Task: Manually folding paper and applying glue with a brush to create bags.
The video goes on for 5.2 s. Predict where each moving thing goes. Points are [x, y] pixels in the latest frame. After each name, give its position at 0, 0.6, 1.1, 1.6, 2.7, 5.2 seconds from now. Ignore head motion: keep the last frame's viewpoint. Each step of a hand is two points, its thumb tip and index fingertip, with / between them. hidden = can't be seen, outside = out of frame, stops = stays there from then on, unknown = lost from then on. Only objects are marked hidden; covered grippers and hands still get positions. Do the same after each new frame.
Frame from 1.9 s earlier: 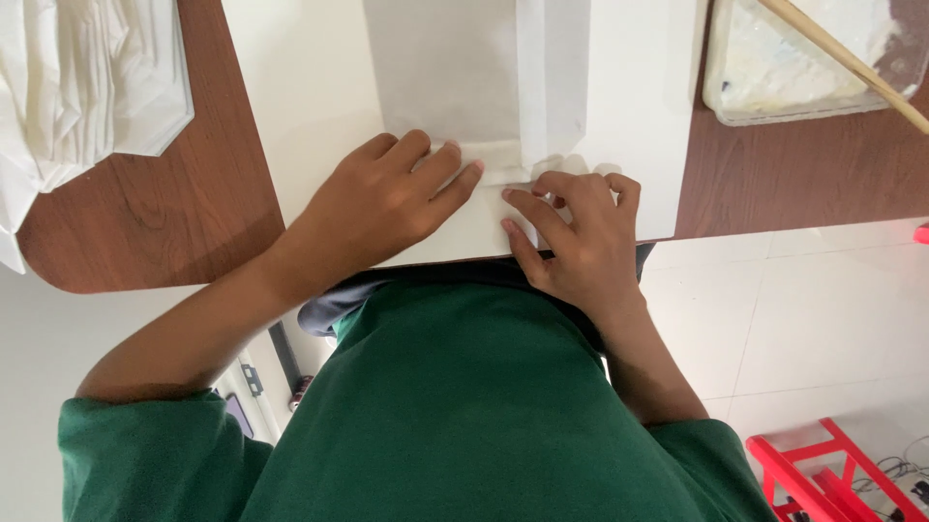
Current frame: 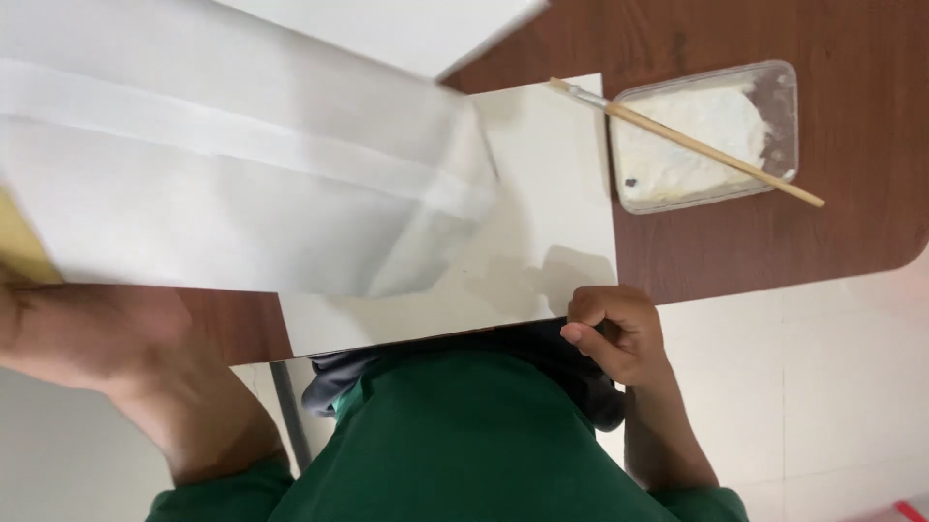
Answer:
folded white paper bag: [254, 152] [459, 184] [808, 221] [793, 175] [581, 143] hidden
yellow cardboard template: [20, 244] [267, 37] [305, 36] [217, 146] [260, 244] [385, 176]
left hand: outside [184, 87]/[187, 49] [63, 18]/outside [64, 212]/[77, 149] [270, 348]/[307, 279] [349, 192]/[211, 115]
right hand: [556, 325]/[583, 342] [534, 312]/[525, 296] [756, 346]/[805, 277] [759, 313]/[811, 229] [543, 322]/[573, 248] outside

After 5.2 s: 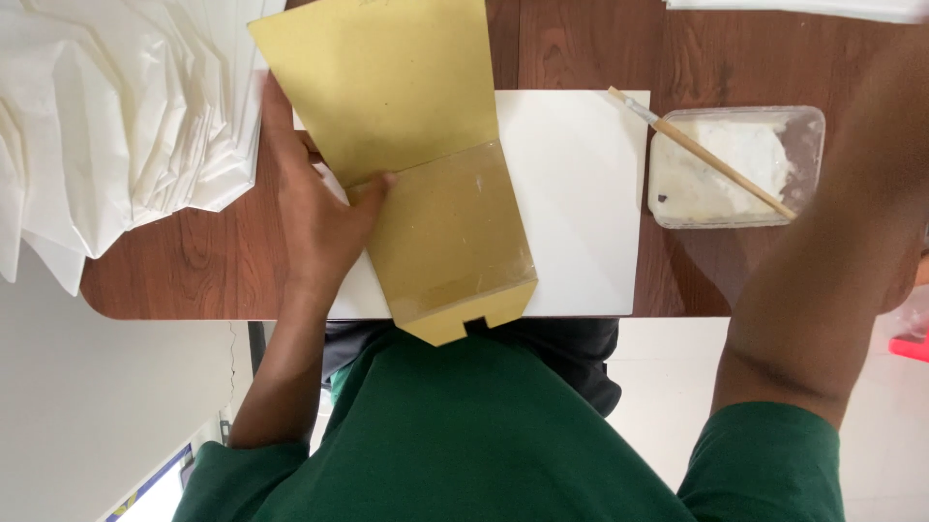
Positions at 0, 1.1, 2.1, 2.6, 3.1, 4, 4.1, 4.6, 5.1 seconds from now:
yellow cardboard template: [421, 167] [157, 305] [127, 412] [172, 350] [232, 268] [337, 130] [338, 128] [542, 110] [591, 122]
thin white paper sheet: hidden [583, 331] [474, 223] [443, 213] [464, 205] [619, 162] [619, 162] [619, 162] [446, 196]
wooden glue brush: [704, 155] [704, 155] [704, 155] [704, 155] [704, 155] [735, 163] [735, 157] [811, 127] [811, 127]
left hand: [383, 177]/[267, 80] outside [152, 349]/[140, 355] unknown
right hand: outside [739, 235]/[725, 213] [629, 267]/[719, 259] [496, 273]/[502, 233] [506, 255]/[517, 227] [745, 166]/[762, 156] [745, 155]/[757, 153] [649, 222]/[645, 187] [679, 177]/[686, 145]

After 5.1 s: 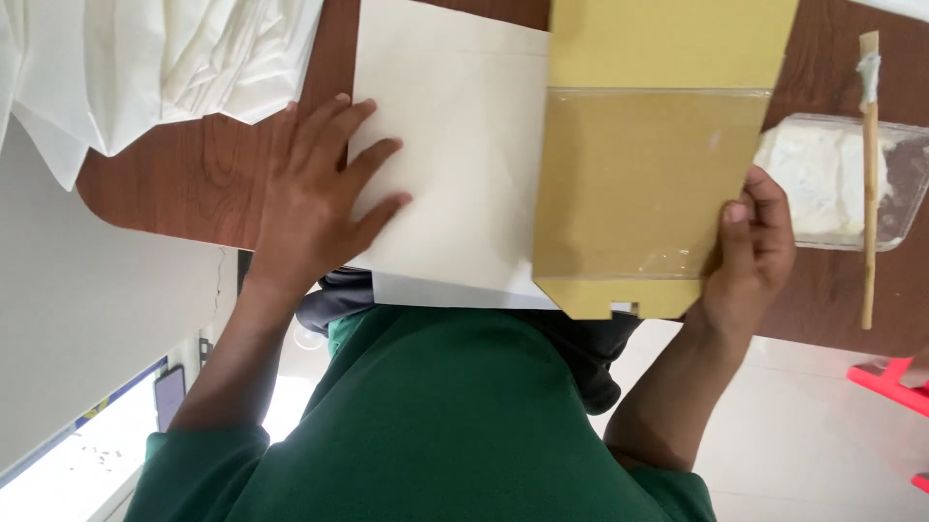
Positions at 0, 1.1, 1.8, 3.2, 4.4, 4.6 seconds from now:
yellow cardboard template: [653, 123] [612, 102] [597, 76] [629, 42] stops
thin white paper sheet: [486, 174] [459, 152] [456, 146] [456, 146] [574, 136] [556, 205]
left hand: [409, 187]/[392, 146] [408, 174]/[398, 123] [408, 176]/[387, 92] [410, 175]/[378, 92] [579, 240]/[628, 185] [567, 226]/[612, 166]
right hand: [733, 206]/[746, 172] [677, 196]/[693, 167] [559, 254]/[589, 209] [566, 248]/[592, 212] [590, 264]/[593, 212] [593, 265]/[594, 214]

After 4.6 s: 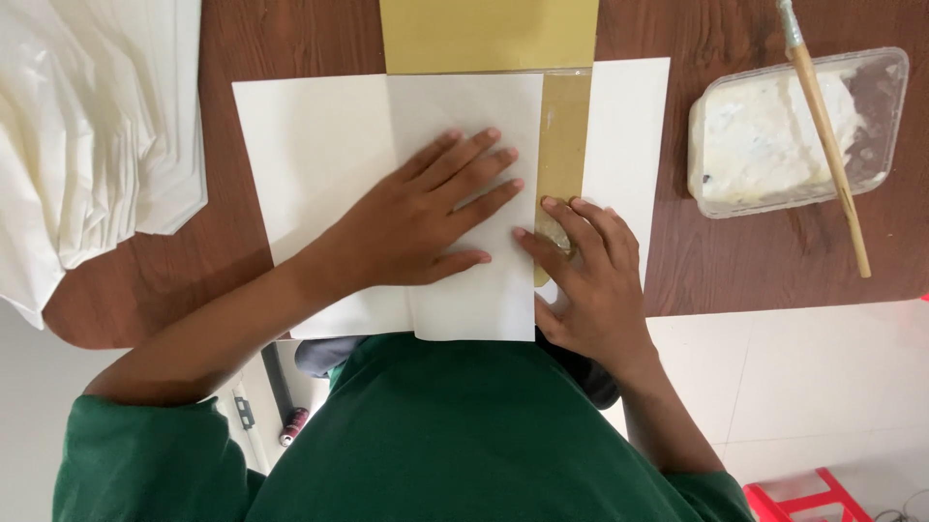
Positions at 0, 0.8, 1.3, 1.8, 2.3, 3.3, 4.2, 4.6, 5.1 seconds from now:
thin white paper sheet: [479, 232] [482, 222] [488, 228] [472, 228] [479, 233] [503, 228] [490, 207] stops
left hand: [494, 253]/[518, 184] [501, 248]/[527, 162] [467, 193]/[520, 156] [475, 186]/[521, 148] [468, 197]/[502, 141] [499, 221]/[531, 137] [490, 230]/[511, 110] [486, 233]/[501, 96] [488, 233]/[504, 102]
right hand: [535, 283]/[519, 234] [531, 281]/[535, 225] [548, 262]/[541, 226] [439, 302]/[419, 256] [440, 372]/[403, 323] [580, 256]/[605, 202] [521, 212]/[542, 234] [508, 217]/[531, 242] [611, 219]/[622, 248]

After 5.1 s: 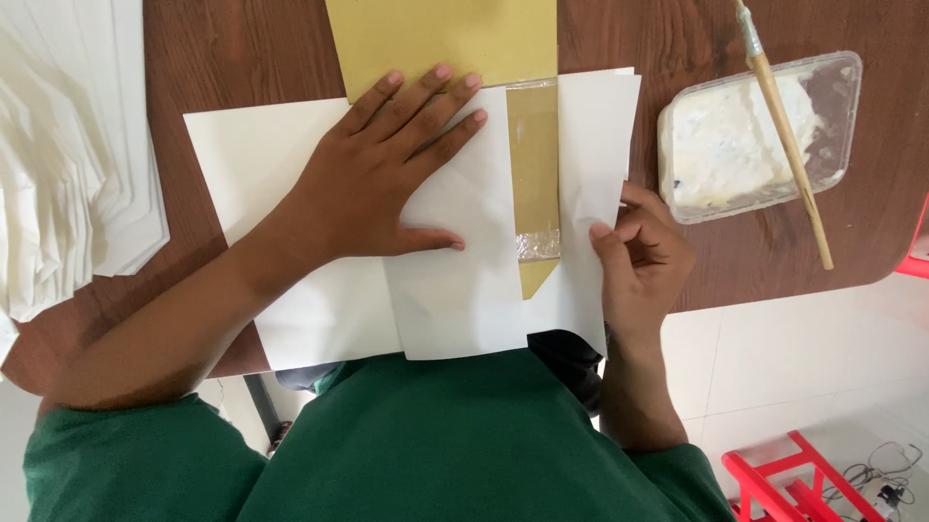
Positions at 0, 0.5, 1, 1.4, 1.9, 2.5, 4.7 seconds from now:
thin white paper sheet: [479, 218] [482, 217] [487, 217] [473, 168] [469, 164] [478, 228] [463, 227]
left hand: [475, 246]/[484, 113] [476, 246]/[485, 112] [478, 248]/[490, 122] [489, 250]/[564, 223] [470, 259]/[550, 235] [475, 230]/[481, 139] [450, 166]/[472, 134]
right hand: [597, 223]/[609, 252] [604, 219]/[615, 250] [609, 222]/[617, 252] [614, 217]/[617, 242] [607, 214]/[609, 244] [601, 224]/[605, 257] [497, 362]/[471, 324]

